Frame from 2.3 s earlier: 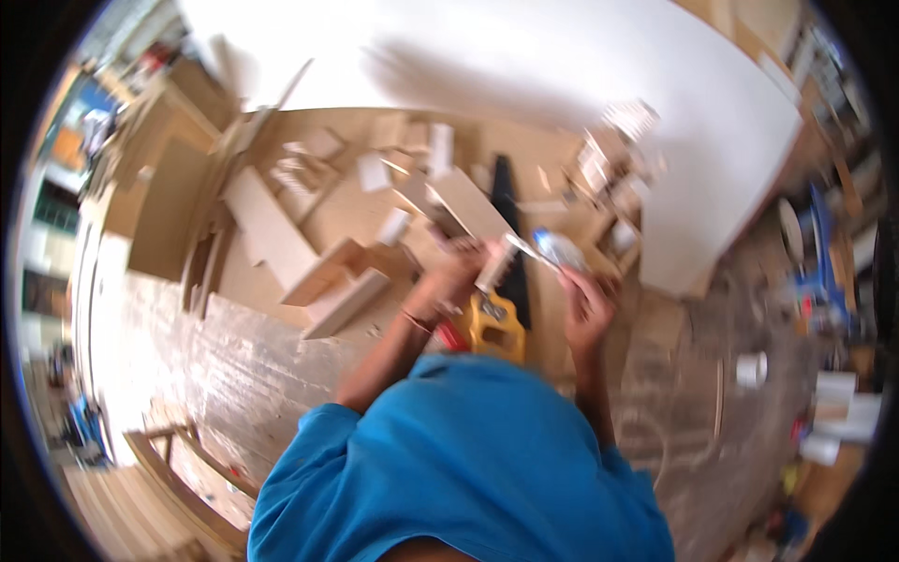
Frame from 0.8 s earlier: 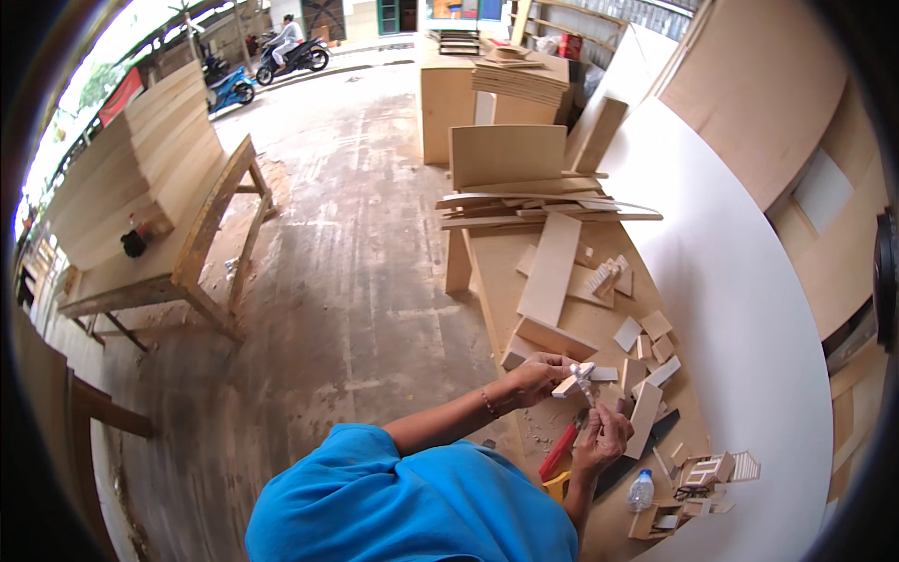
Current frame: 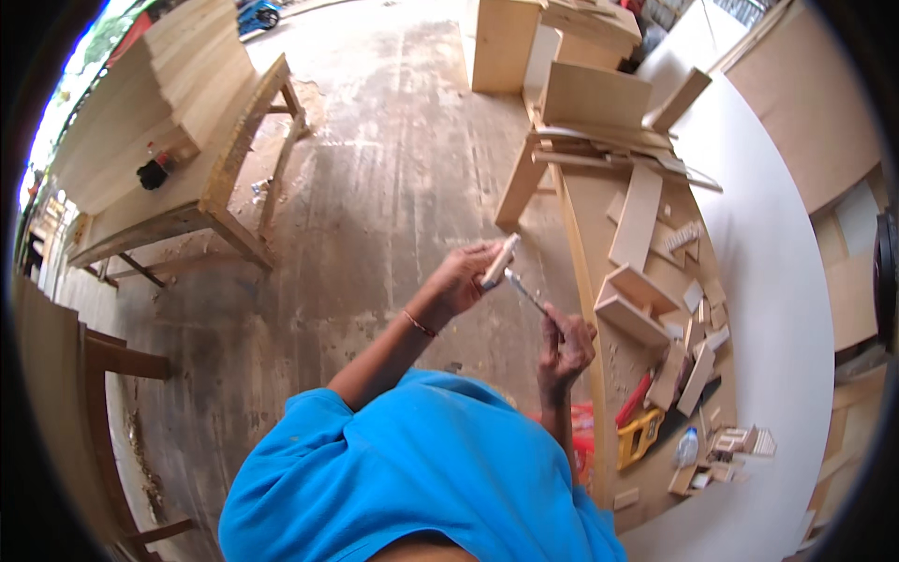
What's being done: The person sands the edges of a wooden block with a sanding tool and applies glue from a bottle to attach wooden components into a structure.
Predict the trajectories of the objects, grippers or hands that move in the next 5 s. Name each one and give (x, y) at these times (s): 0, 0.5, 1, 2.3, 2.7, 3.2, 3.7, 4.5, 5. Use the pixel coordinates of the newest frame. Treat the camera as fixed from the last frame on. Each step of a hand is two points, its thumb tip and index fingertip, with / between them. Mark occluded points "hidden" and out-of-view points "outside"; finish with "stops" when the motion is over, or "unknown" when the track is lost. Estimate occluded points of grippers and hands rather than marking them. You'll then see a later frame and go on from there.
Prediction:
small rectangular wooden block: (500, 261) (496, 276) (504, 286) (508, 300) (507, 302) (509, 289) (506, 289) (504, 283) (496, 272)
thin glue-coated applicator stick: (534, 301) (529, 300) (551, 300) (544, 291) (538, 299) (502, 316) (500, 304) (526, 313) (525, 309)
left hand: (497, 247)/(507, 247) (496, 259)/(506, 260) (503, 277)/(525, 280) (512, 282)/(522, 285) (513, 282)/(523, 286) (508, 274)/(518, 276) (503, 279)/(515, 278) (502, 273)/(511, 270) (493, 258)/(504, 260)
right hand: (545, 317)/(546, 310) (544, 319)/(546, 311) (557, 325)/(557, 316) (555, 315)/(555, 307) (550, 319)/(550, 310) (521, 337)/(520, 326) (518, 325)/(519, 314) (532, 332)/(536, 323) (534, 334)/(537, 323)

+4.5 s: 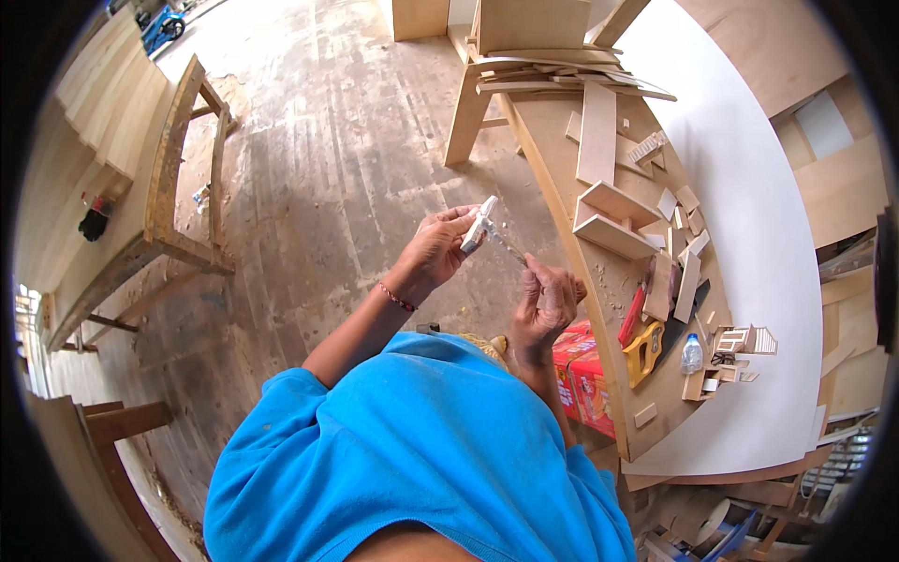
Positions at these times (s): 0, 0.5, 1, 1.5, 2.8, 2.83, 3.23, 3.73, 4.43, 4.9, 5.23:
thin glue-coated applicator stick: (513, 250) (509, 246) (503, 250) (495, 261) (521, 242) (520, 238) (493, 245) (525, 250) (536, 241) stops
left hand: (474, 213)/(482, 208) (461, 200)/(473, 199) (464, 200)/(473, 200) (465, 204)/(477, 204) (476, 215)/(491, 213) (477, 217)/(492, 214) (482, 227)/(497, 220) (471, 211)/(483, 213) (477, 218)/(489, 218) stops
right hand: (523, 269)/(526, 258) (525, 270)/(526, 259) (525, 271)/(521, 260) (519, 275)/(517, 264) (535, 264)/(533, 256) (533, 260)/(531, 252) (508, 261)/(507, 255) (531, 273)/(533, 260) (543, 266)/(545, 252) stops

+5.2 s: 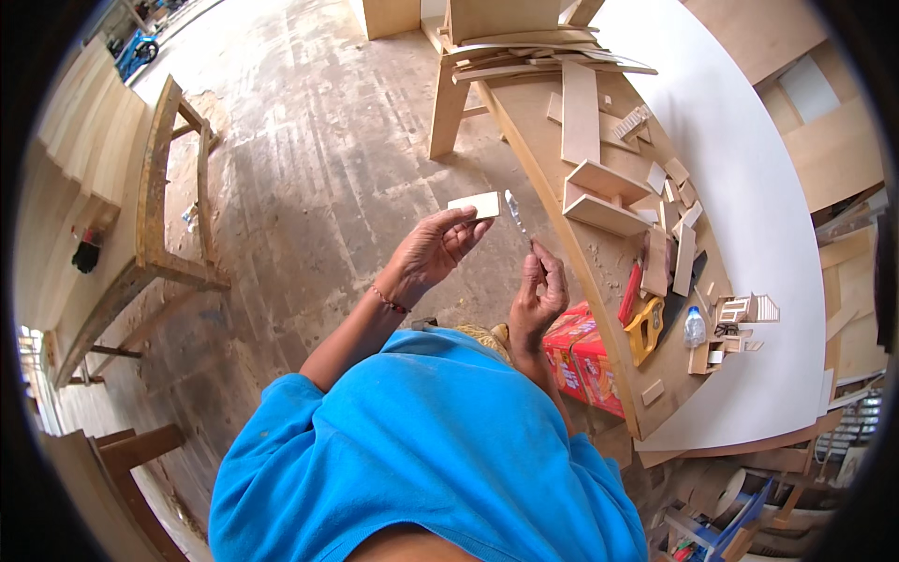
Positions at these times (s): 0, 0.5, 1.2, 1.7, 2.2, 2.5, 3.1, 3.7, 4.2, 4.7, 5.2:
small rectangular wooden block: (475, 207) (526, 230) (634, 253) (644, 253) (653, 254) (649, 251) (650, 249) (652, 246) stops
thin glue-coated applicator stick: (524, 230) (564, 247) (663, 282) (668, 286) (673, 285) (670, 281) (673, 272) (680, 266) stops
left hand: (468, 210)/(477, 206) (518, 231)/(524, 230) (631, 251)/(630, 256) (639, 252)/(641, 256) (650, 253)/(649, 256) (646, 249)/(645, 253) (650, 246)/(648, 244) (654, 252)/(657, 244) stops
right hand: (532, 256)/(534, 243) (565, 277)/(568, 265) (666, 300)/(667, 292) (673, 301)/(674, 295) (679, 300)/(678, 293) (676, 296)/(674, 289) (679, 291)/(676, 283) (688, 284)/(690, 274) stops

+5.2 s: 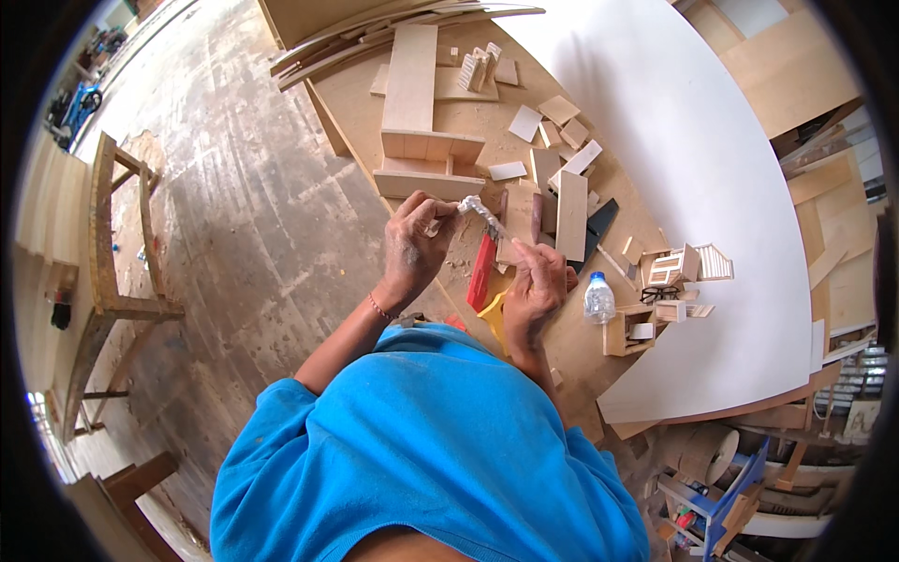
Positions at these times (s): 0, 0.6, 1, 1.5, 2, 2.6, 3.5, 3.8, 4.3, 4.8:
small rectangular wooden block: (454, 211) (458, 203) (450, 202) (460, 211) (465, 211) (488, 218) (564, 256) (546, 249) (534, 235) (491, 213)
thin glue-coated applicator stick: (503, 232) (511, 227) (502, 233) (507, 230) (518, 227) (532, 234) (623, 306) (613, 321) (613, 348) (605, 331)
left hand: (456, 218)/(452, 210) (450, 220)/(460, 212) (447, 214)/(453, 203) (462, 218)/(460, 208) (463, 218)/(461, 208) (487, 224)/(485, 217) (564, 254)/(561, 254) (546, 246)/(541, 245) (523, 228)/(520, 233) (485, 209)/(480, 220)
right hand: (520, 254)/(518, 240) (529, 251)/(529, 239) (523, 256)/(524, 246) (520, 251)/(522, 239) (529, 250)/(531, 238) (540, 258)/(544, 247) (624, 327)/(628, 320) (616, 337)/(619, 330) (621, 365)/(623, 363) (602, 336)/(604, 328)

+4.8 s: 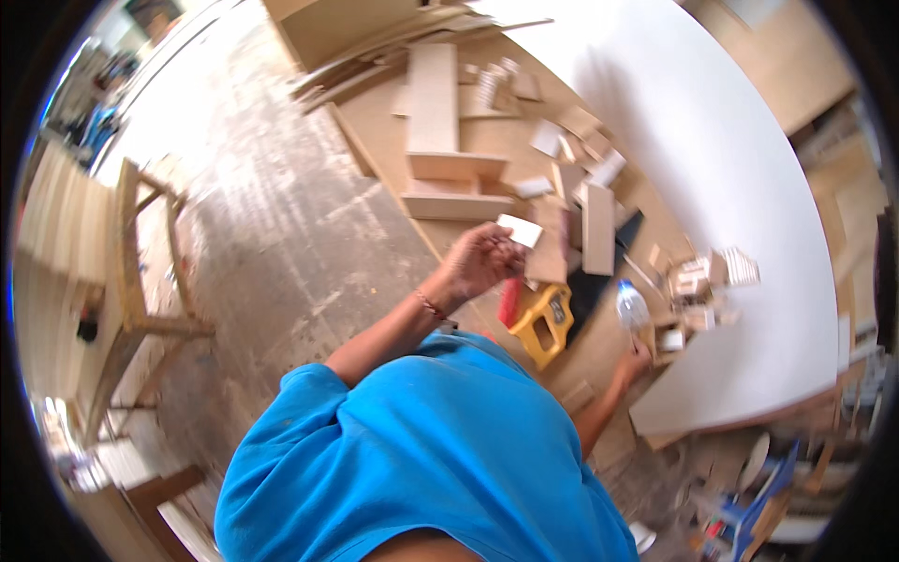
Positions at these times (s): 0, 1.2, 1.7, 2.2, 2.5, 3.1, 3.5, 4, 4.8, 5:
small rectangular wooden block: (518, 230) (460, 186) (423, 140) (433, 166) (436, 178) stops
left hand: (512, 227)/(508, 238) (453, 196)/(460, 188) (421, 150)/(436, 151) (419, 145)/(428, 149) (427, 147)/(435, 159) (427, 143)/(439, 176) (426, 143)/(441, 174) (433, 152)/(440, 178) (428, 145)/(435, 174) (428, 153)/(442, 168)
right hand: (633, 346)/(634, 339) (482, 215)/(489, 206) (445, 164)/(456, 159) (445, 185)/(456, 173) (443, 189)/(454, 186) (443, 187)/(453, 185) (442, 187)/(452, 187) (441, 186)/(451, 187) (441, 179)/(451, 188) (440, 184)/(445, 195)

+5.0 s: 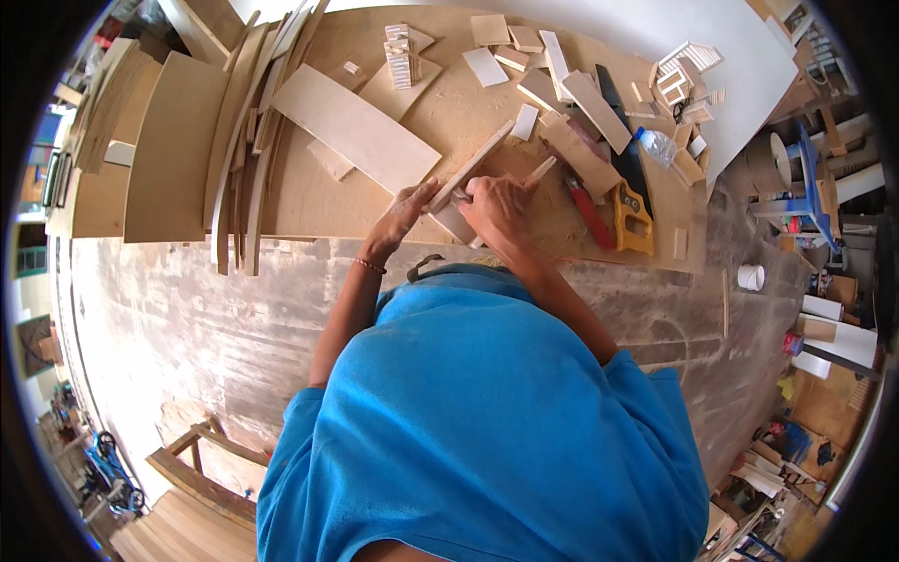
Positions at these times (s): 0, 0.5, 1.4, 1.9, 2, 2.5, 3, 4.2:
left hand: (434, 185)/(443, 182) (432, 199)/(444, 183) (406, 191)/(420, 179) (403, 196)/(417, 181) (401, 182)/(417, 188) (394, 221)/(409, 216) (407, 230)/(413, 217) (434, 228)/(428, 208)
right hand: (461, 198)/(473, 202) (461, 200)/(472, 203) (461, 191)/(486, 170) (618, 140)/(625, 138) (595, 126)/(578, 132) (531, 105)/(499, 135) (527, 114)/(491, 142) (465, 199)/(480, 186)

